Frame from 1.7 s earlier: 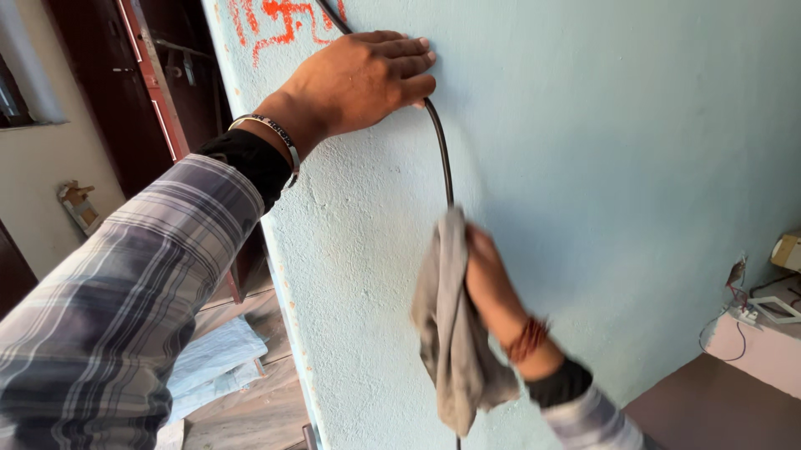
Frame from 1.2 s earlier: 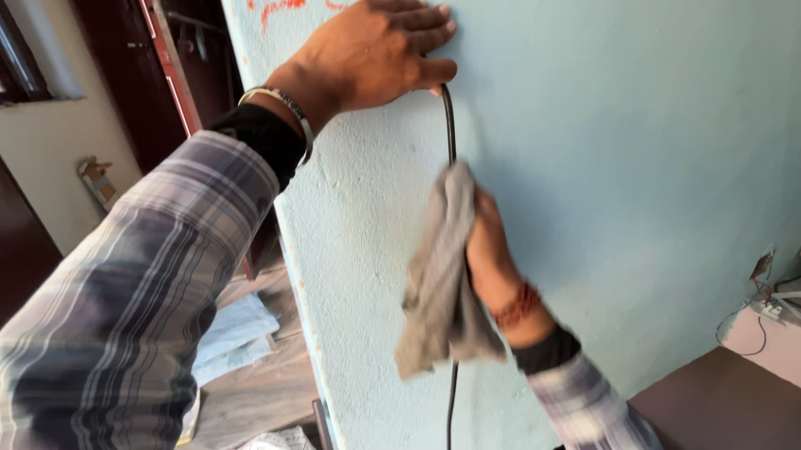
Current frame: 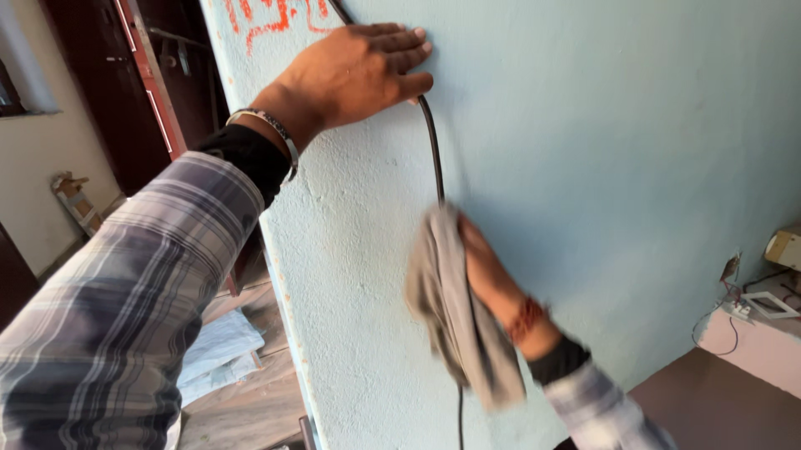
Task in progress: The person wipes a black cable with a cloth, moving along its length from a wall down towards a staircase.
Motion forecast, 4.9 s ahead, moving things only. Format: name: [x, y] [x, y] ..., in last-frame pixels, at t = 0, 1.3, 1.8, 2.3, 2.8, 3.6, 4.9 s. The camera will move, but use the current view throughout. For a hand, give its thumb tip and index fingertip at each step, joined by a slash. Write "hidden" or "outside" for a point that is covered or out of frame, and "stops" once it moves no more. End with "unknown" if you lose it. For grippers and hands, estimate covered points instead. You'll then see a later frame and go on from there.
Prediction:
grey cloth: [453, 306] [423, 305] [472, 412] [462, 402] [507, 420] [526, 408] outside
black cable: [437, 162] [430, 168] [479, 262] [474, 254] [501, 296] [558, 274] [509, 368]
left hand: [412, 93]/[419, 71] [419, 121]/[423, 91] [456, 193]/[492, 173] [423, 373]/[423, 356] [483, 387]/[468, 367] [501, 376]/[496, 358] outside
right hand: [449, 221]/[429, 222] [442, 220]/[427, 222] [493, 325]/[472, 336] [492, 330]/[475, 320] [527, 353]/[499, 338] [535, 339]/[523, 322] outside/[521, 413]

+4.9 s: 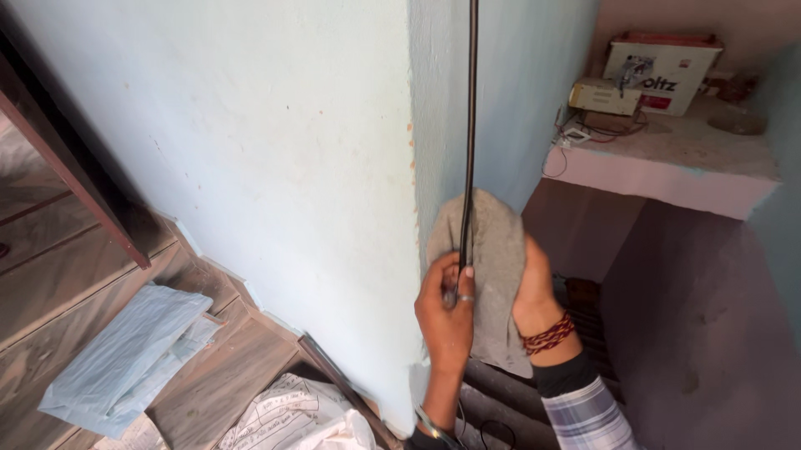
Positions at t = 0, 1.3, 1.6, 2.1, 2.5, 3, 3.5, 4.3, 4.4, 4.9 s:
grey cloth: [492, 275] [506, 242] [473, 281] [499, 235] [476, 310] [498, 316] [443, 344] [426, 308] [465, 294] [542, 267]
black cable: [471, 181] [498, 240] [481, 172] [494, 225] [481, 213] [521, 203] [464, 234] [478, 191] [474, 193] [396, 225]
left hand: [470, 271]/[461, 256] [461, 345]/[480, 346] [442, 322]/[462, 326] [467, 319]/[480, 330] [458, 311]/[466, 300] [462, 383]/[452, 349] [429, 370]/[425, 338] [426, 362]/[417, 335] [401, 367]/[396, 343] [374, 391]/[373, 365]
right hand: [515, 224]/[482, 213] [543, 140]/[511, 138] [487, 221]/[467, 213] [530, 151]/[508, 137] [468, 293]/[457, 268] [531, 235]/[503, 222] [452, 299]/[434, 286] [482, 218]/[461, 213] [501, 196]/[477, 190] [557, 215]/[526, 197]

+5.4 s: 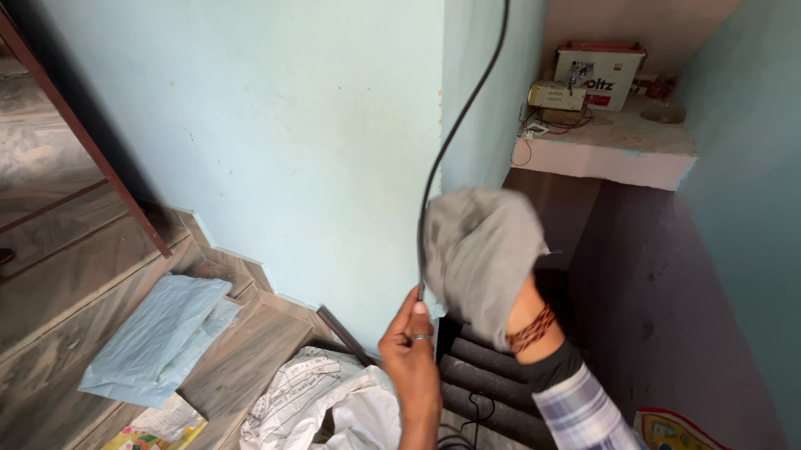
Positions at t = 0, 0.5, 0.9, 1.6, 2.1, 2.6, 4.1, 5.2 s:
grey cloth: [483, 260] [448, 283] [499, 182] [508, 156] [494, 226] [500, 250] [502, 286] [518, 230]
black cable: [431, 181] [428, 195] [470, 211] [531, 161] [441, 120] [338, 120] [354, 149] [466, 125]
left hand: [421, 307]/[420, 291] [428, 311]/[430, 294] [436, 308]/[439, 291] [454, 297]/[458, 286] [380, 271]/[383, 259] [373, 266]/[382, 259] [421, 283]/[434, 278] [432, 287]/[451, 286]
right hand: [485, 216]/[462, 205] [454, 214]/[439, 217] [502, 111]/[477, 113] [507, 91]/[480, 97] [525, 117]/[492, 125] [527, 186]/[495, 180] [501, 232]/[472, 226] [521, 178]/[520, 158]

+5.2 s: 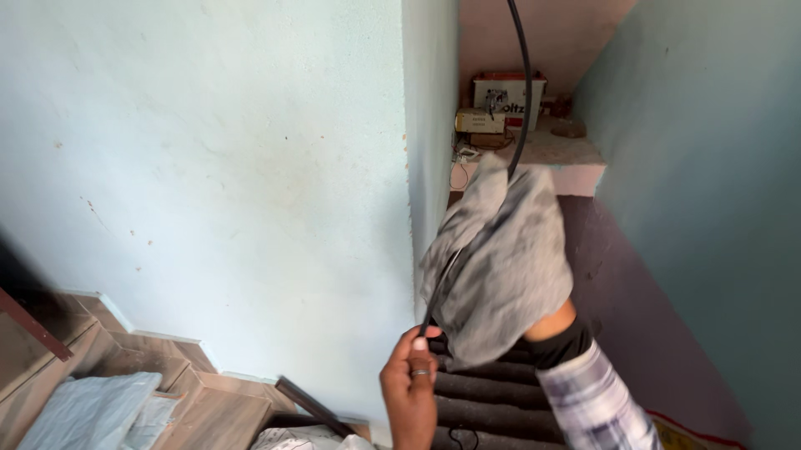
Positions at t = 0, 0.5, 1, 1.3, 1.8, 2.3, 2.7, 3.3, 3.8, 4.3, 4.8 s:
grey cloth: [501, 262] [505, 253] [490, 285] [504, 272] [506, 276] [483, 296] [460, 244] [410, 266] [427, 258] [452, 253] [426, 268]
black cable: [507, 181] [576, 144] [472, 209] [431, 182] [443, 205] [462, 156] stops
left hand: [422, 337]/[439, 331] [414, 322]/[430, 314] [392, 312]/[408, 307] [401, 323]/[394, 296] [426, 294]/[407, 273] [447, 230]/[465, 228] [410, 167]/[442, 172] [346, 233]/[338, 190] [317, 222]/[298, 195] [337, 256]/[341, 209] [320, 275]/[311, 277]
right hand: [495, 212]/[487, 192] [501, 195]/[489, 181] [481, 243]/[466, 232] [486, 245]/[482, 231] [511, 215]/[512, 200] [496, 242]/[477, 229] [505, 242]/[491, 258] [507, 261]/[483, 217] [546, 159]/[535, 157] [553, 167]/[543, 149] [542, 166]/[539, 163]

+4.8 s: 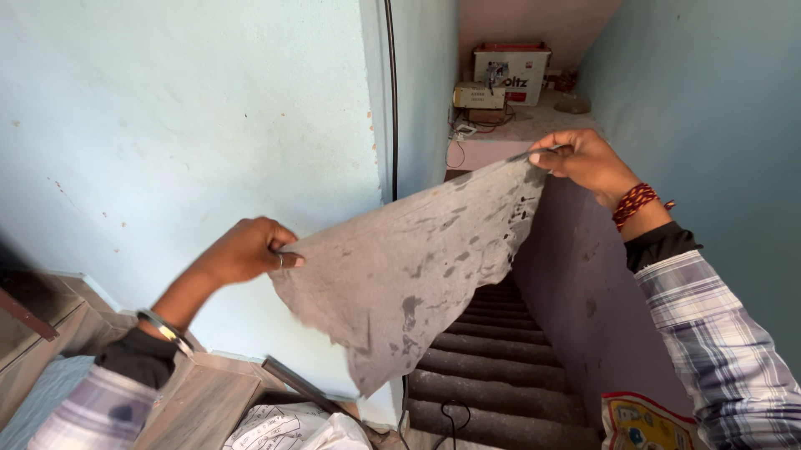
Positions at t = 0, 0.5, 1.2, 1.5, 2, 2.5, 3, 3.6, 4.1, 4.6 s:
grey cloth: [407, 262] [385, 203] [411, 251] [406, 249] [416, 254] [412, 194] [405, 221] [412, 261] [439, 269] [486, 274]
black cable: [394, 175] [394, 175] [394, 175] [394, 175] [394, 175] [394, 175] [394, 175] [394, 175] [394, 175] [416, 190]
left hand: [299, 267]/[291, 268] [297, 258]/[299, 256] [307, 255]/[299, 252] [297, 238]/[303, 240] [321, 267]/[294, 207] [244, 204]/[203, 138] [252, 254]/[277, 211] [409, 219]/[410, 196] [442, 252]/[460, 224] [415, 205]/[412, 176]
right hand: [531, 159]/[529, 155] [495, 228]/[502, 199] [504, 209]/[496, 195] [512, 201]/[513, 199] [503, 217]/[501, 146] [557, 137]/[565, 85] [530, 178]/[521, 163] [435, 220]/[421, 187] [455, 269]/[453, 248] [494, 273]/[491, 241]

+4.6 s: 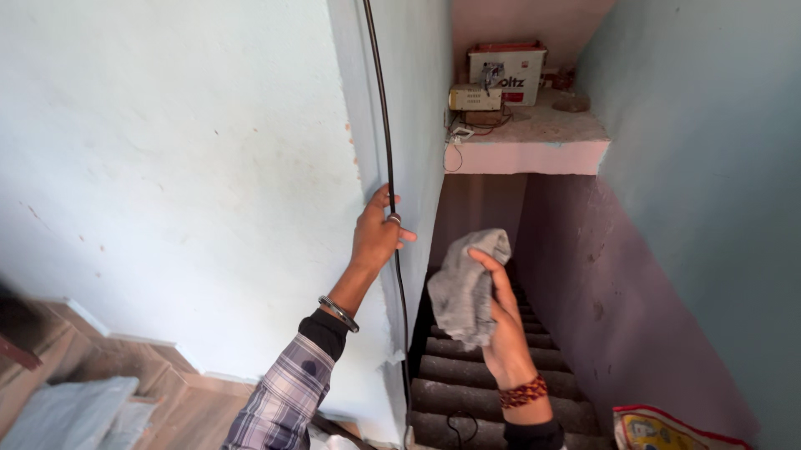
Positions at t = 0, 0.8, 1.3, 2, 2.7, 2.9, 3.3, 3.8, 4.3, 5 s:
grey cloth: [467, 288] [420, 265] [435, 259] [445, 261] [444, 259] [425, 209] [462, 280] [450, 263] [450, 296] [491, 317]
black cable: [392, 200] [441, 207] [412, 208] [424, 203] [419, 193] [399, 142] [452, 212] [471, 212] [503, 204] [507, 201]
left hand: [391, 216]/[387, 185] [430, 292]/[435, 301] [423, 246]/[417, 242] [422, 247]/[424, 241] [414, 240]/[416, 232] [397, 196]/[400, 189] [447, 267]/[437, 259] [450, 295]/[444, 269] [476, 233]/[465, 213] [451, 173]/[458, 179]
right hand: [475, 286]/[471, 251] [427, 274]/[445, 246] [457, 294]/[462, 280] [441, 299]/[434, 302] [445, 305]/[435, 311] [445, 308]/[438, 330] [455, 310]/[448, 290] [454, 281]/[458, 248] [465, 272]/[458, 249] [489, 259]/[458, 259]

